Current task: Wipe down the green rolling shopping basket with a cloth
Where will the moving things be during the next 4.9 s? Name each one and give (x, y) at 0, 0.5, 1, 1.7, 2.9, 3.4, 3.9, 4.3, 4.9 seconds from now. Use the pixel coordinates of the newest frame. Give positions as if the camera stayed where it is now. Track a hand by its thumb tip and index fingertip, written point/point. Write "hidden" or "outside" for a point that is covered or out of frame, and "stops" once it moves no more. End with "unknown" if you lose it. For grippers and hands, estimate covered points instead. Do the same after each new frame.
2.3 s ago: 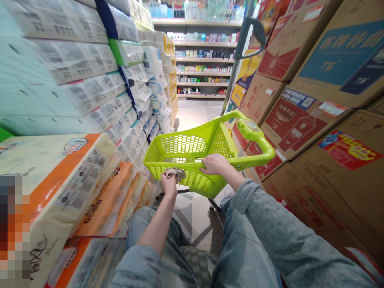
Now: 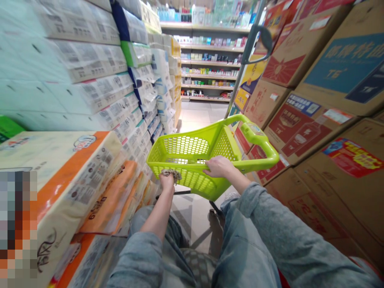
patterned cleaning cloth: (172, 174) (173, 165) (161, 168) (159, 170) (147, 188) (169, 179) (154, 182) (163, 177) (161, 182)
left hand: (172, 172)/(169, 171) (174, 169)/(174, 161) (160, 168)/(166, 163) (158, 172)/(164, 167) (144, 187)/(146, 180) (169, 183)/(166, 172) (153, 181)/(152, 179) (162, 178)/(159, 170) (159, 185)/(159, 176)
right hand: (205, 170)/(209, 167) (200, 169)/(210, 167) (201, 167)/(211, 167) (182, 174)/(190, 171) (188, 173)/(195, 169) (188, 171)/(194, 167) stops

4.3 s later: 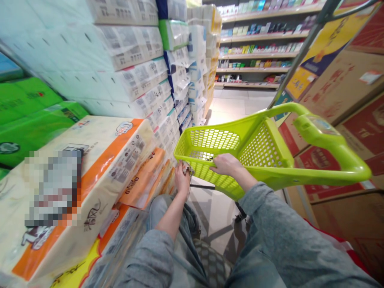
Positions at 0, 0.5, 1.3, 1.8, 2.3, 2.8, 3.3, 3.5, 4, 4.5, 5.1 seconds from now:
patterned cleaning cloth: (187, 169) (185, 173) (189, 169) (191, 176) (195, 174) (200, 175) (207, 185) (207, 180) (204, 187) (202, 179) (201, 178)
left hand: (186, 169)/(183, 161) (183, 175)/(183, 167) (187, 171)/(186, 165) (189, 175)/(189, 170) (194, 177)/(192, 166) (198, 179)/(197, 169) (201, 190)/(204, 177) (202, 184)/(203, 170) (197, 189)/(197, 180) (201, 180)/(199, 174) (202, 182)/(198, 173)

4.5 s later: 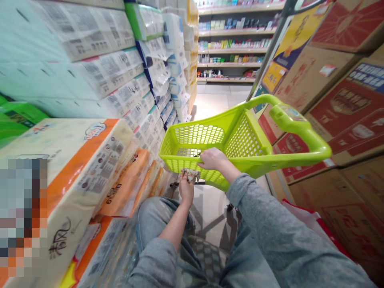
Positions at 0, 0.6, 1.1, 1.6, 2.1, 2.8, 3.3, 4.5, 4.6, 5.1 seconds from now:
green rolling shopping basket: (221, 149) (222, 148) (224, 150) (229, 147) (235, 144) (246, 147) (244, 146) (241, 144) (240, 142) (237, 140)
patterned cleaning cloth: (191, 176) (190, 175) (196, 180) (200, 165) (204, 172) (223, 177) (223, 179) (229, 197) stops
left hand: (190, 177)/(188, 172) (192, 179)/(187, 171) (188, 184)/(192, 176) (195, 166)/(200, 161) (196, 174)/(199, 173) (214, 179)/(217, 176) (214, 182)/(219, 177) (222, 188)/(225, 190) (224, 188)/(227, 188) (227, 194)/(229, 189)
right hand: (198, 163)/(204, 160) (199, 163)/(204, 159) (205, 165)/(211, 161) (214, 164)/(226, 161) (235, 152)/(242, 157) (235, 161)/(235, 163) (236, 162)/(237, 164) (241, 163)/(239, 166) (240, 161)/(239, 163) (237, 156)/(235, 157)

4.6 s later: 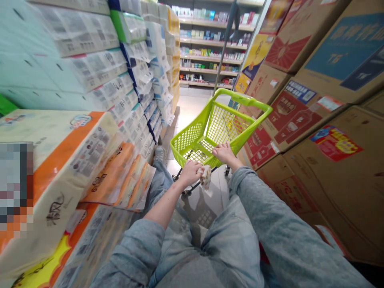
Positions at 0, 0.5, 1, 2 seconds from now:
green rolling shopping basket: (212, 134) (210, 133) (210, 136) (207, 142)
left hand: (200, 171)/(203, 172) (202, 175)/(204, 172) (202, 170)/(204, 171) (190, 177)/(189, 173)
right hand: (213, 150)/(213, 153) (211, 146)/(210, 149) (218, 165)/(217, 156) (206, 175)/(201, 169)

